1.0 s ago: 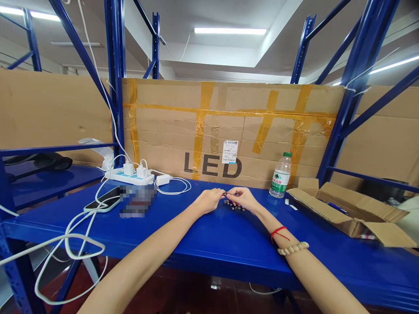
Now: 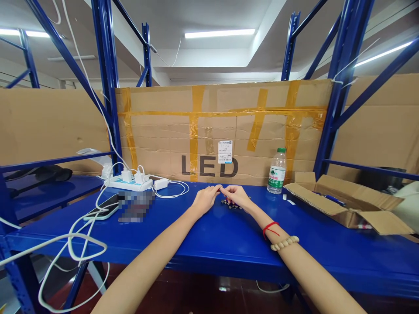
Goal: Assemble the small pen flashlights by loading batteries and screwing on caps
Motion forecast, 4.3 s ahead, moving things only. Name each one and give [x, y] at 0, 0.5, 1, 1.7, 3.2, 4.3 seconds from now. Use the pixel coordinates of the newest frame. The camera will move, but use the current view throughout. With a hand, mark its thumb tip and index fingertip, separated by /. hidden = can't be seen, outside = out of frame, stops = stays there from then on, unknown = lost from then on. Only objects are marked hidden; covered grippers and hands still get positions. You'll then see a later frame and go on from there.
left hand: [219, 192]/[221, 188] [218, 191]/[219, 189] [218, 192]/[221, 191] [220, 197]/[221, 197] [220, 193]/[219, 194] [221, 194]/[219, 194]
right hand: [219, 190]/[225, 195] [220, 189]/[220, 188] [221, 191]/[221, 192] [221, 196]/[225, 199] [239, 191]/[238, 195] [243, 195]/[242, 195]

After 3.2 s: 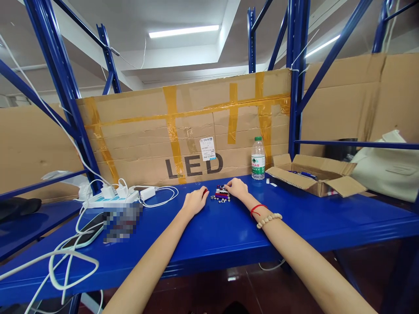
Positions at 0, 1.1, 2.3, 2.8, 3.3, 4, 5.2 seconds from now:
right hand: [226, 185]/[226, 189] [230, 188]/[229, 188] [227, 180]/[228, 189] [227, 181]/[225, 184] [222, 180]/[223, 182] [209, 183]/[210, 184] [206, 186]/[206, 186]

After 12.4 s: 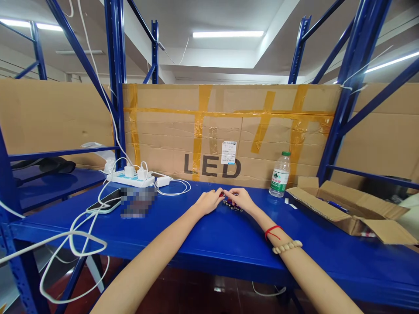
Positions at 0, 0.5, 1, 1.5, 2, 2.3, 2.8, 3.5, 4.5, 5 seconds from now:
right hand: [224, 190]/[227, 199] [224, 191]/[228, 199] [225, 189]/[228, 198] [223, 192]/[228, 199] [225, 190]/[228, 198] [224, 191]/[228, 199] [225, 190]/[229, 199] [223, 191]/[226, 195] [220, 188]/[220, 188] [225, 192]/[226, 193]

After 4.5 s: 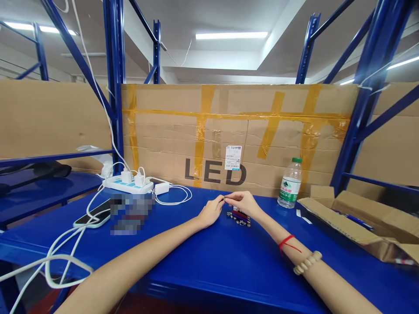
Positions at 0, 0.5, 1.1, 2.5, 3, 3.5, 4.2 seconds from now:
small red pen flashlight: [223, 200] [228, 204] [229, 209] hidden [225, 205] [223, 203] [221, 200]
left hand: [224, 201]/[227, 203] [229, 205]/[227, 211] [230, 210]/[231, 215] [226, 207]/[229, 203] [223, 207]/[225, 207] [218, 200]/[221, 203] [221, 202]/[222, 202]
right hand: [225, 200]/[224, 199] [231, 205]/[231, 205] [230, 210]/[235, 213] [216, 201]/[217, 197] [86, 207]/[97, 191] [182, 188]/[181, 184] [223, 199]/[223, 200]

